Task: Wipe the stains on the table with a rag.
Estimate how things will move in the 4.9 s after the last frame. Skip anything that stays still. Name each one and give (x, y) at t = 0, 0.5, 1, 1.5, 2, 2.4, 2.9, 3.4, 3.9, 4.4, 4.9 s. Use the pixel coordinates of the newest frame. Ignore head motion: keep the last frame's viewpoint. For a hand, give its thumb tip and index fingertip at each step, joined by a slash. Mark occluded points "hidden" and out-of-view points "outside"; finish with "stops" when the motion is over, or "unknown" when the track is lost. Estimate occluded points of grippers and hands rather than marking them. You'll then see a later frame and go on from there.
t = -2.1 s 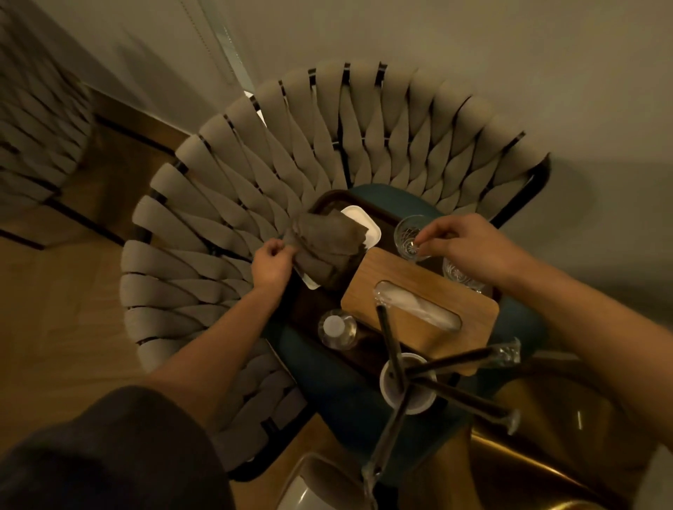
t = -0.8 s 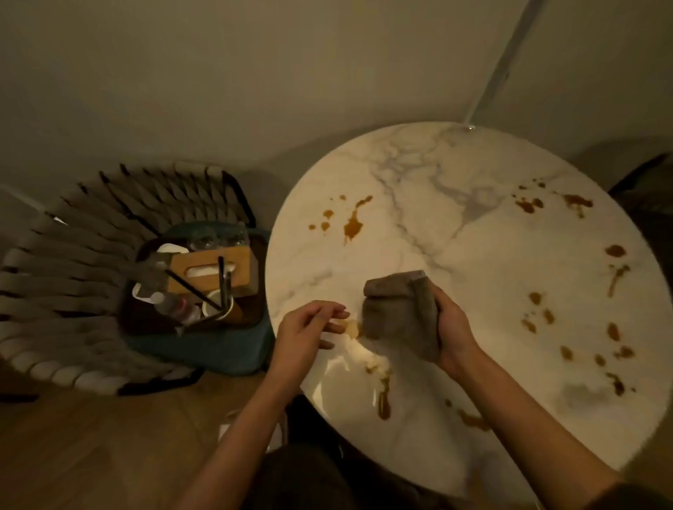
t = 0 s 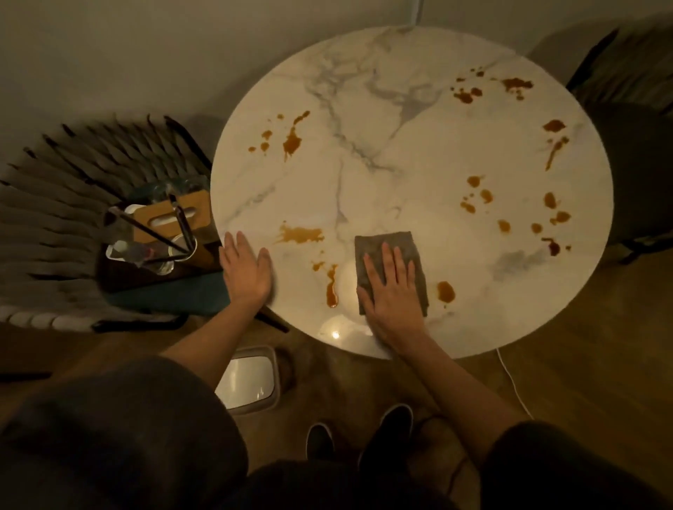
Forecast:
gray cloth rag: (390, 272) (365, 305) (440, 293) (425, 275) (348, 304) (361, 260) (318, 284) (323, 283) (342, 241) (336, 216) (296, 265)
left hand: (259, 251)/(236, 236) (254, 246)/(229, 232) (257, 247)/(233, 233) (258, 248)/(235, 233) (259, 248)/(236, 235) (257, 246)/(233, 231) (258, 246)/(235, 231) (243, 228)/(223, 211) (230, 208)/(210, 197) stops
right hand: (359, 288)/(368, 255) (342, 321)/(344, 287) (422, 300)/(427, 267) (401, 272)/(421, 246) (352, 302)/(355, 292) (370, 254)/(365, 246) (307, 294)/(321, 260) (314, 293)/(310, 261) (333, 249)/(330, 220) (328, 221)/(328, 193) (289, 275)/(282, 246)

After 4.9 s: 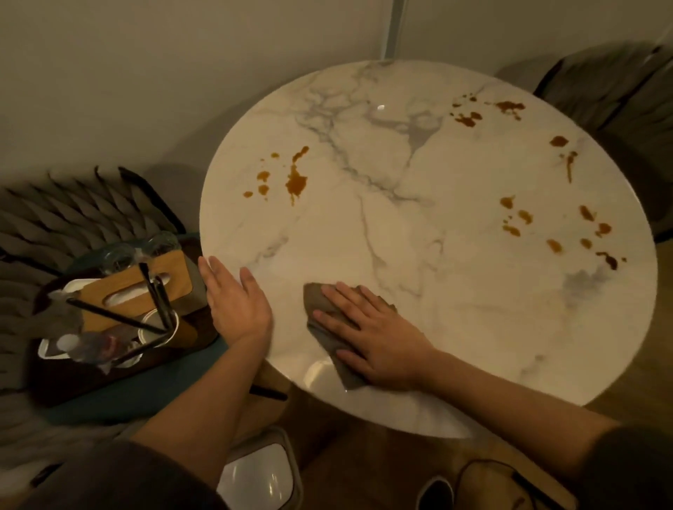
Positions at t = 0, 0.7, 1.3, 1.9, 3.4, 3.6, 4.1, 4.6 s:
gray cloth rag: (342, 331) (497, 354) (397, 283) (328, 240) (282, 263) (295, 300) (259, 188) (257, 183)
left hand: (241, 267)/(208, 256) (253, 265)/(211, 257) (250, 261)/(209, 253) (243, 267)/(210, 254) (222, 248)/(205, 236) (210, 225)/(212, 228) (198, 226)/(199, 221) (195, 223)/(204, 228)
right hand: (335, 347)/(317, 308) (490, 367)/(476, 323) (383, 295)/(380, 256) (318, 248)/(311, 218) (268, 277)/(257, 244) (279, 325)/(266, 289) (252, 200)/(238, 178) (244, 196)/(236, 170)

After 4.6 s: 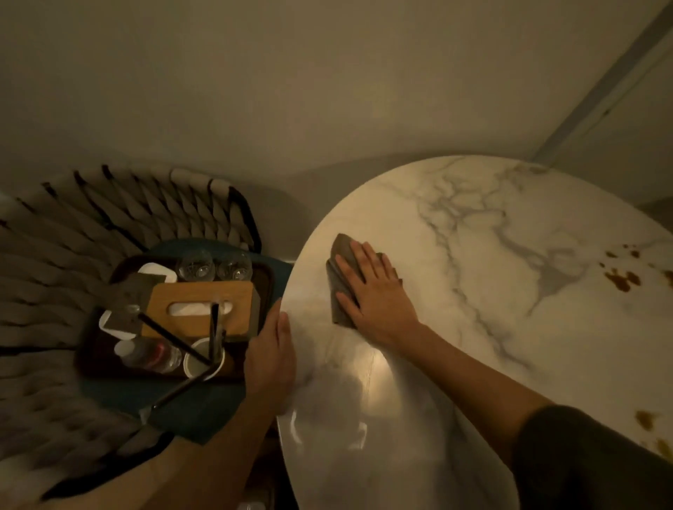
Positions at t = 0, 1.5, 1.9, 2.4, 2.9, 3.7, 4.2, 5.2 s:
gray cloth rag: (355, 280) (348, 267) (323, 312) (314, 336) (341, 396) (438, 418) (608, 472) (656, 411)
left hand: (281, 311)/(286, 305) (280, 316)/(280, 300) (277, 323)/(279, 312) (254, 358)/(269, 347) (289, 471)/(282, 440) outside/(389, 487) outside/(500, 460) outside/(501, 455)
right hand: (337, 291)/(339, 256) (331, 277)/(333, 243) (307, 327)/(302, 287) (301, 353)/(290, 315) (340, 417)/(308, 383) (436, 442)/(410, 391) (607, 493)/(580, 432) (654, 420)/(639, 374)

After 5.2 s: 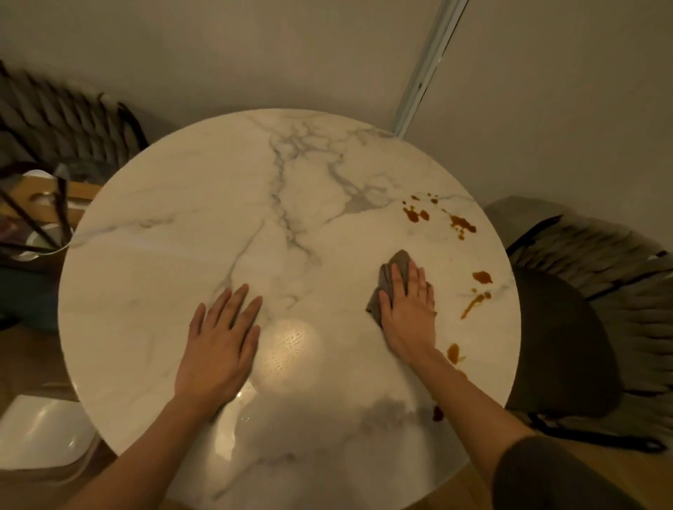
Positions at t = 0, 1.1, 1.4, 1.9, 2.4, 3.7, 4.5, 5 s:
gray cloth rag: (395, 290) (331, 297) (335, 296) (371, 329) (469, 398) (465, 311) (494, 264) (406, 353)
left hand: (254, 326)/(256, 297) (252, 333)/(255, 302) (251, 330)/(253, 301) (290, 320)/(297, 297) (379, 299)/(383, 276) (377, 296)/(380, 274) (378, 297)/(384, 274) (382, 293)/(387, 277)
right hand: (385, 290)/(395, 267) (328, 309)/(316, 278) (315, 303)/(325, 272) (351, 332)/(372, 301) (439, 398)/(465, 372) (437, 316)/(454, 292) (478, 270)/(488, 249) (391, 371)/(379, 335)

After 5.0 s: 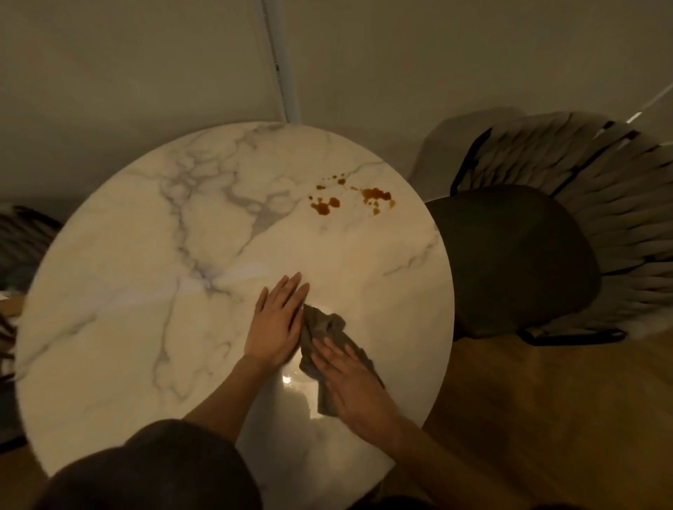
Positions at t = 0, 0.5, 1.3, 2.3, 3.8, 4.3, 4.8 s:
gray cloth rag: (336, 358) (302, 391) (241, 311) (261, 282) (364, 350) (376, 297) (295, 365)
left hand: (300, 308)/(307, 285) (292, 365)/(295, 364) (183, 285)/(199, 284) (213, 268)/(230, 263) (349, 342)/(338, 316) (266, 266)/(265, 247) (258, 254)/(261, 235)
right hand: (322, 384)/(310, 349) (325, 348)/(319, 333) (294, 290)/(290, 274) (280, 232)/(299, 230) (411, 362)/(408, 356) (350, 308)/(362, 270) (259, 379)/(270, 335)

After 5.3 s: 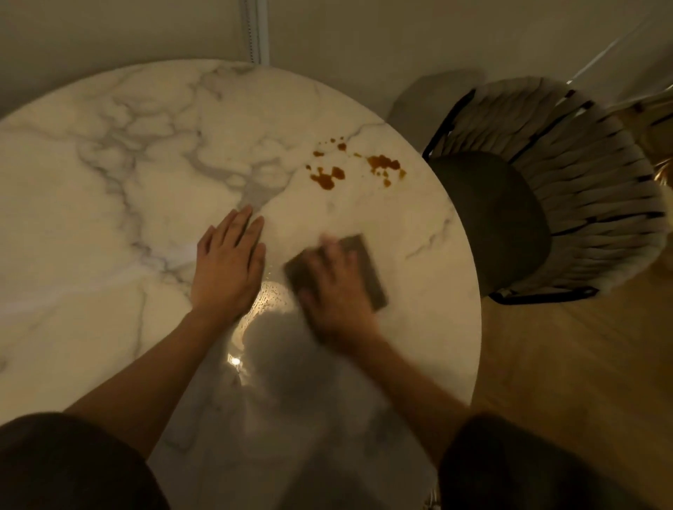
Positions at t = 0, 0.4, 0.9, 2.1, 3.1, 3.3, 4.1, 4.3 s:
gray cloth rag: (334, 282) (404, 259) (423, 236) (313, 179) (313, 246) (382, 244) (289, 146) (252, 257)
left hand: (259, 244)/(257, 219) (241, 206)/(241, 183) (237, 205)/(236, 183) (236, 203)/(227, 176) (236, 199)/(229, 174) (204, 192)/(202, 168) (183, 196)/(181, 170) (179, 193)/(176, 166)
right hand: (300, 284)/(309, 252) (373, 249)/(381, 219) (395, 231)/(398, 202) (286, 197)/(272, 164) (290, 252)/(289, 213) (368, 245)/(369, 210) (262, 141)/(272, 113) (229, 269)/(220, 232)

